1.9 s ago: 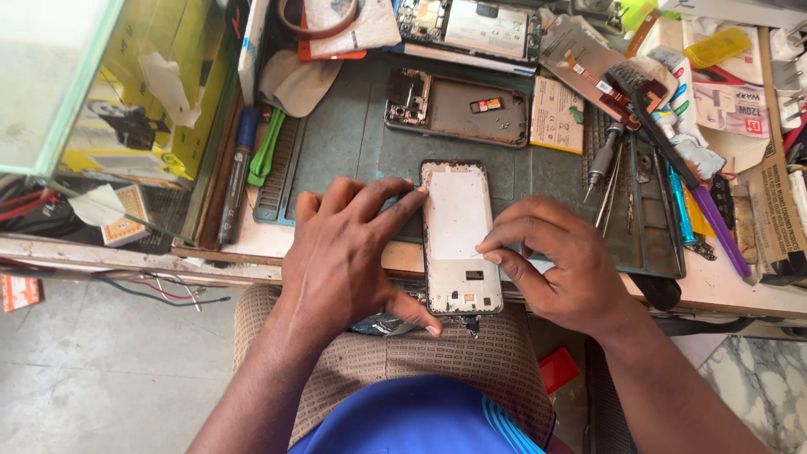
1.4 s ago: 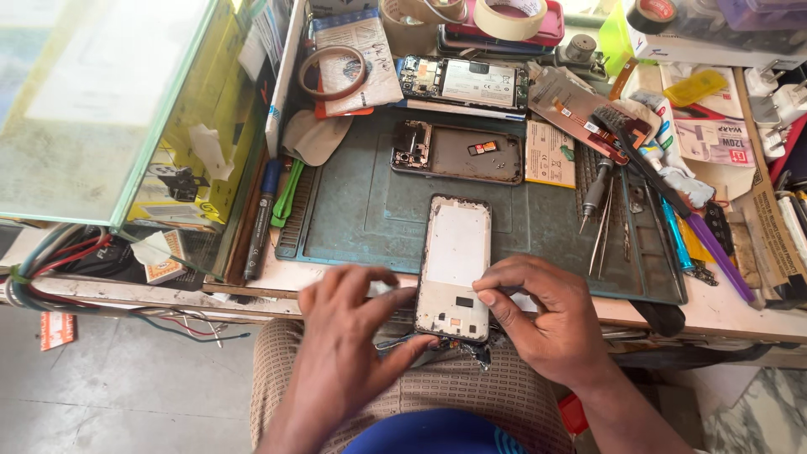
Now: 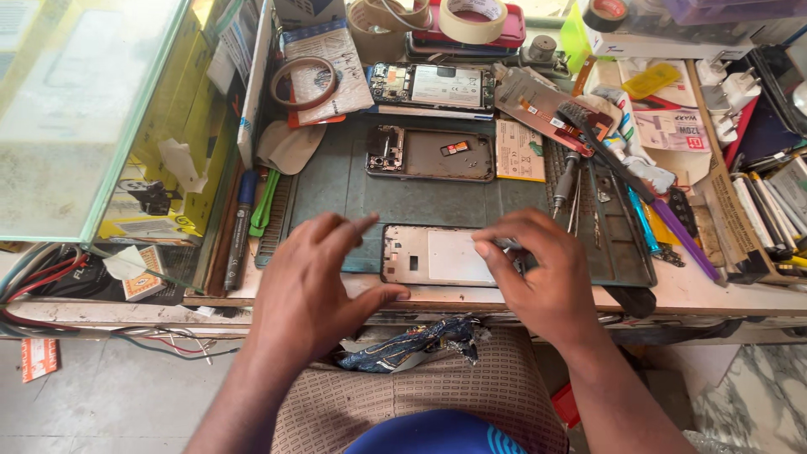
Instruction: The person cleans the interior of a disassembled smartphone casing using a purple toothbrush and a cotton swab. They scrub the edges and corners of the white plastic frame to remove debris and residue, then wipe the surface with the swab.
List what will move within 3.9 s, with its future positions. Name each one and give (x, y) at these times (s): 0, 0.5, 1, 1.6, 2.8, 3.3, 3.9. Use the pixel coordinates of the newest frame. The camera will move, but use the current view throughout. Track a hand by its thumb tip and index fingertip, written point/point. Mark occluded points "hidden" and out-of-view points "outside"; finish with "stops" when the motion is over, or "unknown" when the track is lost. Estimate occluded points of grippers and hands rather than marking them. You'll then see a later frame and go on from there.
small metal scraper blade with white wrapping: (509, 248) (419, 232) (413, 236) (411, 239) (414, 234) (413, 247) (413, 265)
left hand: (403, 297)/(366, 219) (404, 295)/(370, 252) (403, 293)/(372, 248) (402, 295)/(372, 256) stops
right hand: (481, 247)/(480, 236) (396, 234)/(399, 225) (392, 234)/(393, 224) (391, 239)/(394, 233) (392, 235)/(394, 231) (392, 252)/(393, 241) (394, 275)/(389, 262)

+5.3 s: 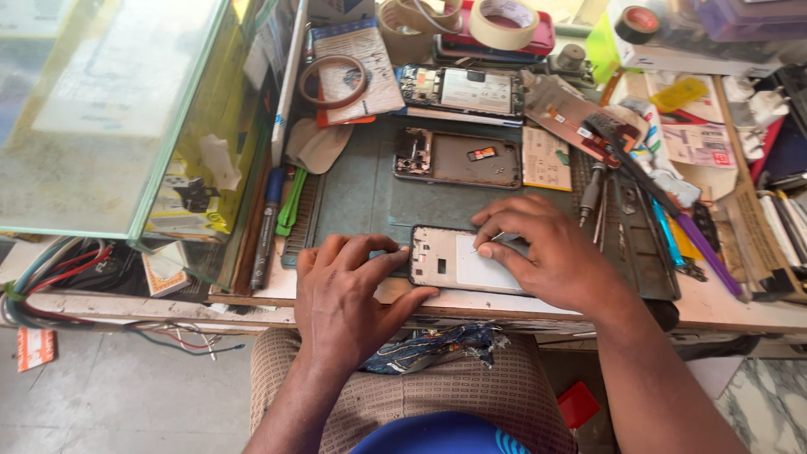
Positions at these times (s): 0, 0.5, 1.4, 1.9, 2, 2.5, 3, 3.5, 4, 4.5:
white smartphone frame: (473, 261) (476, 260) (463, 275) (467, 274) (467, 274) (466, 274) (465, 275) (463, 278) (462, 276) (459, 270)
small metal scraper blade with white wrapping: (499, 236) (495, 229) (488, 216) (471, 207) (470, 207) (468, 214) (466, 225) (466, 248) hidden hidden
left hand: (430, 295)/(403, 256) (415, 238)/(399, 208) (467, 380)/(414, 243) (468, 360)/(420, 260) (468, 360)/(419, 257) (467, 361)/(423, 261) (466, 363)/(421, 260) stops
right hand: (484, 253)/(484, 241) (494, 239)/(488, 232) (461, 217)/(465, 209) (449, 209)/(451, 201) (448, 208)/(450, 201) (444, 214)/(448, 211) (444, 226)/(446, 217) (443, 248)/(445, 240) (442, 278)/(444, 270) (444, 302)/(442, 295)

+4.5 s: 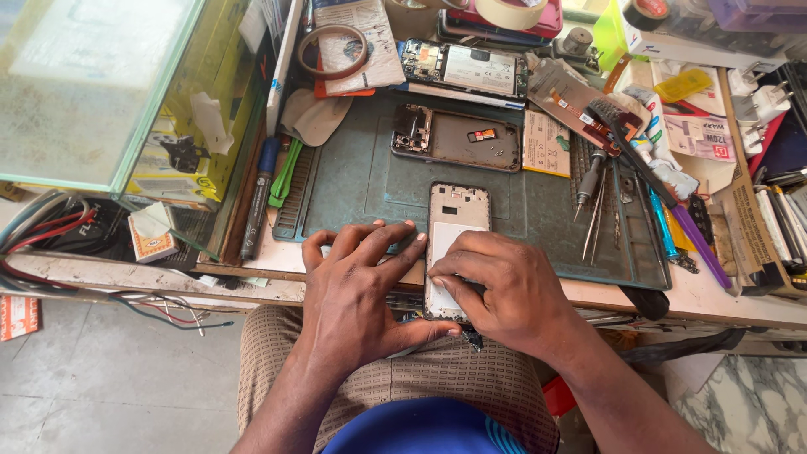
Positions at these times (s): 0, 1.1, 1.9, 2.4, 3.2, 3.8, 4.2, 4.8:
white smartphone frame: (458, 250) (458, 241) (459, 229) stops
left hand: (459, 342)/(417, 244) (448, 326)/(419, 244) (443, 315)/(420, 235) (444, 316)/(422, 233) (441, 318)/(424, 234) (431, 311)/(424, 235) (440, 316)/(424, 235) (444, 318)/(422, 235)
right hand: (441, 281)/(439, 274) (452, 270)/(451, 262) (428, 289)/(431, 280) (429, 284)/(430, 277) (430, 276)/(437, 267) (445, 286)/(425, 280) (464, 285)/(431, 284) (464, 287)/(435, 285)

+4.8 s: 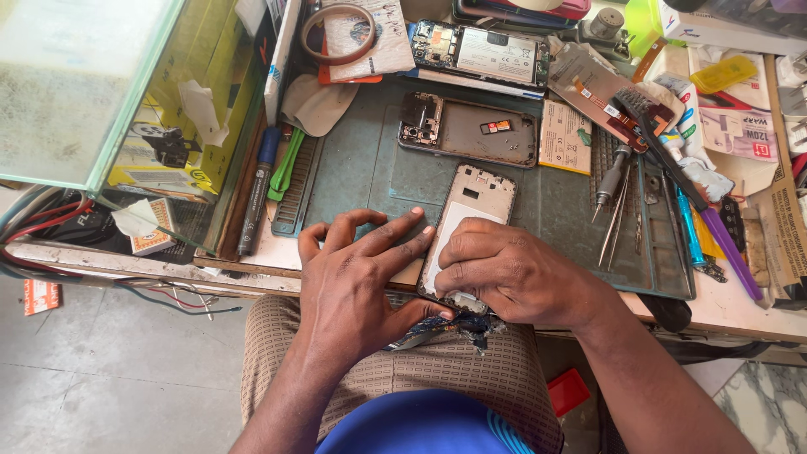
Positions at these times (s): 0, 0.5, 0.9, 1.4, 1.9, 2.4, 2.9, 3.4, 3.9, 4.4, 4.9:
white smartphone frame: (469, 227) (470, 227) (471, 228) (470, 228) (473, 228) (473, 240) (475, 239) (477, 240) (480, 257) (386, 329) (415, 328)
small metal scraper blade with white wrapping: hidden hidden hidden hidden hidden hidden (530, 160) (547, 163) (588, 173) (456, 181) (608, 148)
left hand: (447, 321)/(428, 234) (445, 318)/(430, 233) (446, 321)/(432, 236) (447, 322)/(427, 235) (452, 325)/(428, 233) (452, 325)/(436, 241) (444, 359)/(435, 346) (457, 318)/(471, 323) (443, 313)/(460, 322) (331, 362)/(344, 355) (350, 359)/(366, 346)
right hand: (470, 291)/(439, 288) (440, 294)/(428, 279) (434, 293)/(429, 280) (436, 298)/(428, 283) (441, 298)/(434, 285) (479, 232)/(481, 226) (529, 162)/(522, 142) (552, 161)/(545, 146) (597, 171)/(587, 157) (456, 190)/(448, 176) (635, 126)/(636, 104)

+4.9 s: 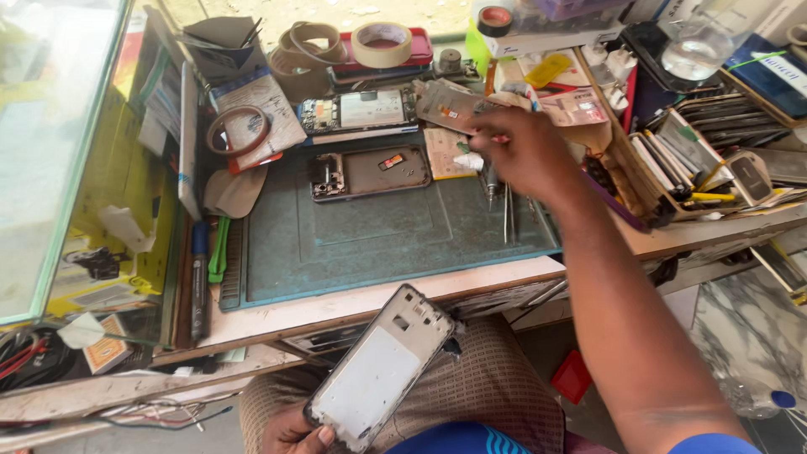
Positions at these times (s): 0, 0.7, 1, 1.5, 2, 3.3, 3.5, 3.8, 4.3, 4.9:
white smartphone frame: (381, 367) (379, 306) (395, 297) (391, 295) (398, 298) (394, 282) (394, 284) (393, 283) (397, 289) (403, 287)
purple toothbrush: (620, 209) (588, 183) (610, 182) (443, 288) (451, 240) (430, 389) (473, 285) (465, 286) (456, 324) (415, 336)
left hand: (329, 420)/(343, 402) (335, 364)/(344, 364) (357, 346)/(375, 354) (355, 338)/(376, 346) (361, 334)/(381, 342) (368, 327)/(387, 331) (369, 327)/(387, 328) (366, 328)/(386, 328) (368, 340)/(389, 335) (396, 362)/(397, 337)
right hand: (479, 138)/(474, 123) (602, 191)/(599, 178) (620, 200)/(623, 179) (448, 304)/(433, 281) (453, 258)/(445, 242) (458, 384)/(455, 375) (461, 311)/(459, 300) (463, 320)/(463, 314) (468, 342)/(460, 321) (424, 355)/(411, 331)

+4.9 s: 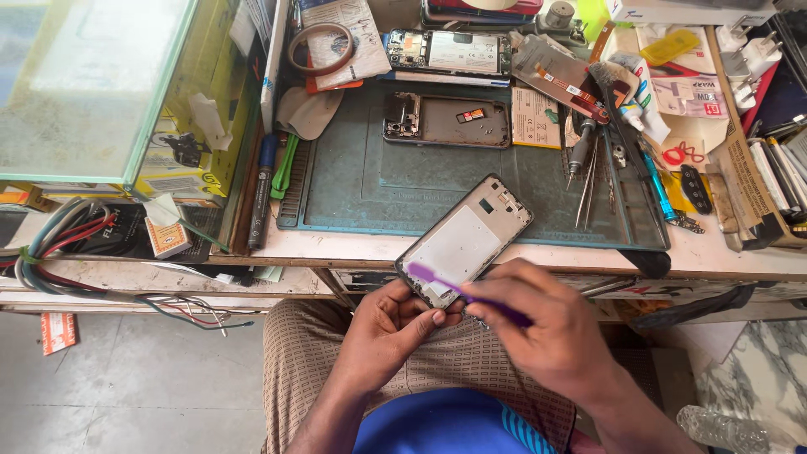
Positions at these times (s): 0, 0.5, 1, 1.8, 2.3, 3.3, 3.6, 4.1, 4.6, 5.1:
white smartphone frame: (465, 242) (467, 243) (460, 337) (429, 384) (432, 385) (429, 384) (431, 383) (425, 367) (421, 358) (420, 360)
purple toothbrush: (464, 294) (510, 291) (495, 292) (488, 306) (467, 316) (502, 314) (608, 236) (660, 155) hidden hidden
left hand: (441, 315)/(445, 291) (436, 308)/(444, 285) (392, 290)/(404, 307) (435, 320)/(441, 314) (440, 322)/(442, 317) (441, 319)/(442, 315) (434, 320)/(435, 315) (425, 342)/(429, 305) (383, 320)/(423, 293) (359, 302)/(418, 283)
right hand: (478, 313)/(471, 287) (528, 316)/(516, 282) (511, 316)/(500, 285) (502, 326)/(494, 298) (500, 338)/(485, 320) (528, 334)/(517, 312) (620, 259)/(616, 225) (670, 175)/(683, 169) (629, 176)/(634, 171) (575, 133)/(597, 129)

